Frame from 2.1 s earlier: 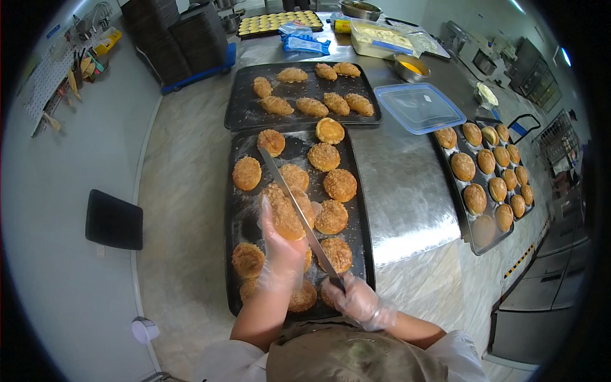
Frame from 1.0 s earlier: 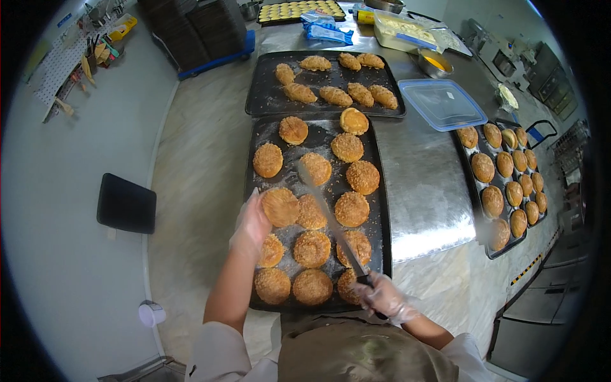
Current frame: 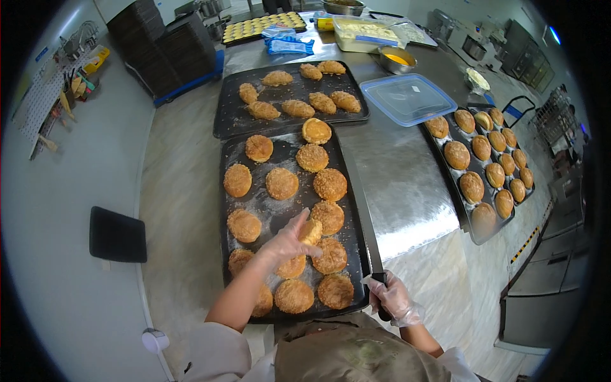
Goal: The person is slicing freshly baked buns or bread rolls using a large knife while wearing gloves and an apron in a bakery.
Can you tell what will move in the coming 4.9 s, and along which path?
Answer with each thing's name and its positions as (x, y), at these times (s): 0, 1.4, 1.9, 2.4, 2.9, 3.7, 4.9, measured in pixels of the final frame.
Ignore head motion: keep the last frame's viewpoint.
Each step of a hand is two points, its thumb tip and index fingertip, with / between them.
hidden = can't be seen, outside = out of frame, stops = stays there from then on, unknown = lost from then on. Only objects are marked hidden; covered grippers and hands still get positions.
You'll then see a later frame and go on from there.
long serrated knife with black handle: (369, 234) (315, 234) (300, 221) (340, 253) (376, 240) (351, 235) (309, 247)
round crumb-topped bun: (309, 232) (297, 216) (301, 224) (278, 197) (282, 208) stops
round crumb-topped bun: (291, 265) (291, 265) (291, 265) (291, 265) (293, 265) (292, 262) (295, 239)
left hand: (319, 251)/(305, 213) (272, 204)/(289, 191) (282, 211)/(299, 193) (254, 197)/(271, 194) (292, 249)/(287, 252) (288, 248)/(296, 231) (265, 218)/(284, 202)
right hand: (368, 279)/(368, 281) (336, 288)/(344, 283) (323, 272)/(333, 269) (355, 299)/(358, 294) (379, 288)/(379, 289) (364, 290)/(364, 289) (334, 290)/(340, 286)

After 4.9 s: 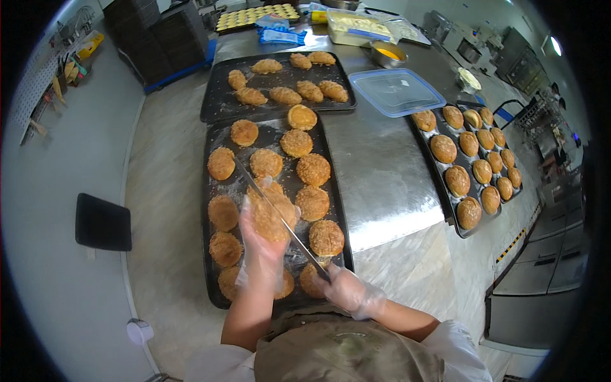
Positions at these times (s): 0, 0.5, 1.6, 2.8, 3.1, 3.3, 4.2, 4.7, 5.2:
long serrated knife with black handle: (289, 230) (288, 242) (363, 240) (288, 252) (279, 256) (281, 247) (241, 245) (325, 270) (312, 265)
round crumb-topped bun: (273, 216) (268, 221) (285, 264) stops
round crumb-topped bun: (225, 248) (225, 248) (222, 247) (249, 240) (245, 251) (261, 258) (244, 268) (226, 250) (222, 249)
left hand: (245, 198)/(266, 183) (244, 204)/(264, 187) (217, 243)/(217, 247) (227, 225)/(253, 211) (221, 234)/(241, 216) (238, 238)/(255, 221) (226, 253)/(243, 232) (213, 235)/(222, 231) (243, 274)/(245, 269)
right hand: (314, 276)/(321, 273) (314, 283)/(322, 280) (368, 286)/(369, 286) (307, 305)/(313, 304) (304, 307)/(313, 305) (301, 303)/(308, 301) (268, 296)/(275, 288) (332, 319)/(334, 318) (325, 317)/(325, 312)

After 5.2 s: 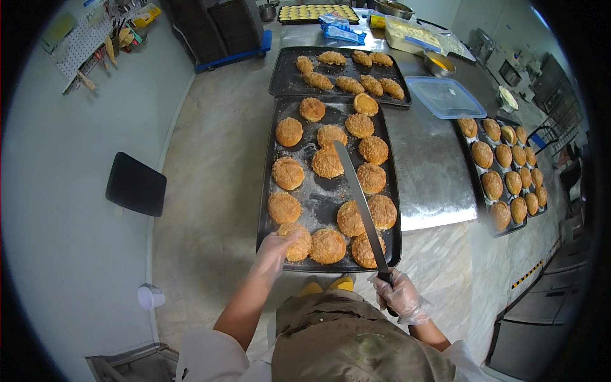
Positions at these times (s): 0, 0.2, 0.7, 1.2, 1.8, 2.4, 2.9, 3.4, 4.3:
long serrated knife with black handle: (370, 229) (377, 230) (321, 225) (323, 203) (319, 222) (324, 262) (381, 239) (371, 235) (331, 219)
round crumb-topped bun: (294, 243) (309, 236) (291, 210) (313, 209) (302, 209) (284, 223) (294, 247) (284, 245) (284, 245)
round crumb-topped bun: (327, 246) (327, 246) (327, 246) (327, 246) (327, 246) (327, 246) (327, 246) (342, 256) (314, 202)
left hand: (300, 233)/(299, 230) (318, 229)/(303, 219) (265, 204)/(292, 188) (287, 199)/(306, 187) (280, 200)/(303, 185) (262, 214)/(282, 200) (294, 228)/(292, 222) (346, 241)/(337, 247) (286, 193)/(312, 177)
right hand: (375, 281)/(374, 278) (378, 281)/(378, 278) (346, 279)/(347, 277) (341, 262)/(346, 260) (339, 273)/(348, 271) (349, 299)/(356, 296) (385, 286)/(385, 287) (360, 268)/(356, 269) (351, 274)/(357, 271)

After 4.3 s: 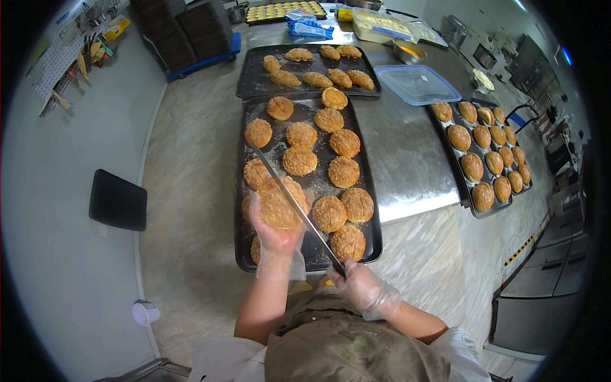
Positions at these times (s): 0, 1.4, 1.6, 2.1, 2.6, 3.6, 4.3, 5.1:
long serrated knife with black handle: (305, 218) (303, 231) (295, 204) (419, 238) (387, 289) outside (375, 344) (494, 226)
round crumb-topped bun: (282, 203) (287, 207) (306, 214) (290, 197) hidden hidden hidden (293, 192)
black baking tray of crumb-topped buns: hidden hidden hidden hidden outside outside (432, 286) (435, 217)
round crumb-topped bun: hidden hidden hidden hidden (471, 367) (455, 358) (423, 208) (365, 251)
round crumb-topped bun: hidden hidden hidden hidden (452, 376) (433, 368) (401, 254) (418, 271)
round crumb-topped bun: hidden hidden hidden hidden outside (410, 380) (381, 310) (471, 284)
left hand: (255, 196)/(280, 177) (266, 198)/(283, 181) (283, 204)/(299, 189) (279, 180)/(275, 173) (316, 170)/(317, 152) (405, 344)/(408, 347) (337, 250)/(342, 251) (397, 292)/(396, 281)
right hand: (331, 272)/(338, 267) (327, 276)/(334, 272) (316, 252)/(323, 251) (410, 282)/(408, 283) (348, 325)/(352, 326) outside (354, 324)/(358, 330) (459, 250)/(460, 251)

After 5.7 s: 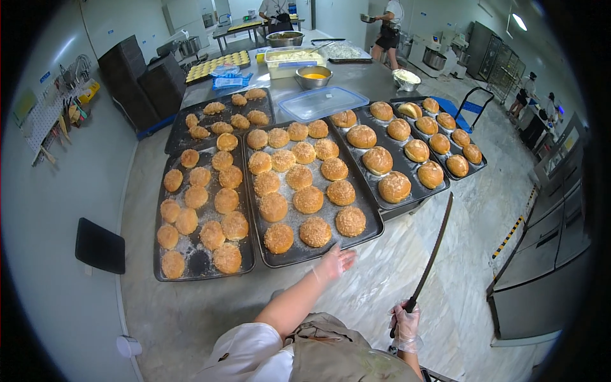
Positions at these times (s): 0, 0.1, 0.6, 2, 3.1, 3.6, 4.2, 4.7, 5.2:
long serrated knife with black handle: (427, 272) (421, 266) (355, 225) (295, 225) (285, 218) (371, 220) (330, 205) (330, 189) (319, 204)
round crumb-topped bun: (278, 239) (278, 239) (282, 247) (271, 209) (282, 216) (278, 241) stops
round crumb-topped bun: (315, 232) (315, 232) (315, 232) (315, 232) (315, 232) (315, 232) (323, 236) (314, 213) (314, 199)
left hand: (334, 242)/(344, 246) (333, 244)/(344, 251) (276, 235)/(275, 237) (251, 207)/(263, 193) (259, 205)/(275, 194) (271, 230)/(261, 221) (323, 222)/(319, 229) (292, 204)/(309, 200) (288, 194)/(312, 186)
right hand: (397, 305)/(401, 304) (393, 304)/(396, 303) (341, 269)/(343, 269) (327, 264)/(333, 261) (309, 256)/(315, 257) (379, 258)/(376, 265) (336, 242)/(337, 236) (337, 232)/(338, 232) (341, 248)/(345, 245)

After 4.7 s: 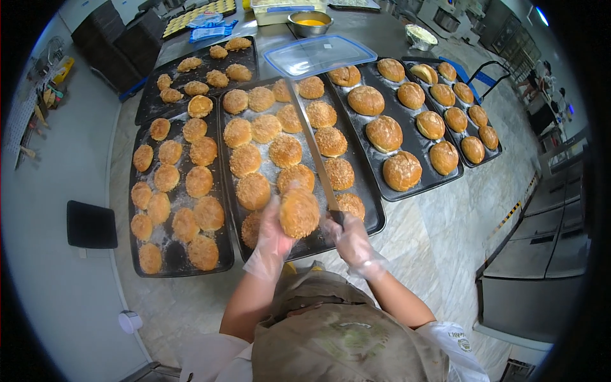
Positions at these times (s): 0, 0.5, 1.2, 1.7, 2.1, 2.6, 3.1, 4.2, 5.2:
long serrated knife with black handle: (321, 170) (306, 196) (313, 202) (317, 215) (310, 217) (364, 219) (378, 182) (356, 201) (343, 174)
round crumb-topped bun: (299, 213) (299, 197) (292, 188) (300, 187) (297, 189) (299, 223) stops
round crumb-topped bun: (348, 208) (348, 208) (348, 208) (348, 208) (348, 208) (348, 208) (343, 211) (338, 176) (359, 188)
left hand: (270, 199)/(294, 184) (265, 185)/(298, 170) (260, 171)/(282, 158) (272, 170)/(292, 161) (278, 175)/(294, 159) (288, 206)/(293, 199) (337, 192)/(331, 194) (312, 161)/(333, 152) (331, 176)/(348, 164)
right hand: (327, 226)/(329, 223) (330, 255)/(336, 248) (338, 266)/(345, 257) (335, 270)/(341, 262) (330, 266)/(338, 261) (365, 263)/(366, 263) (363, 209)/(362, 205) (375, 252)/(379, 245) (369, 226)/(373, 225)

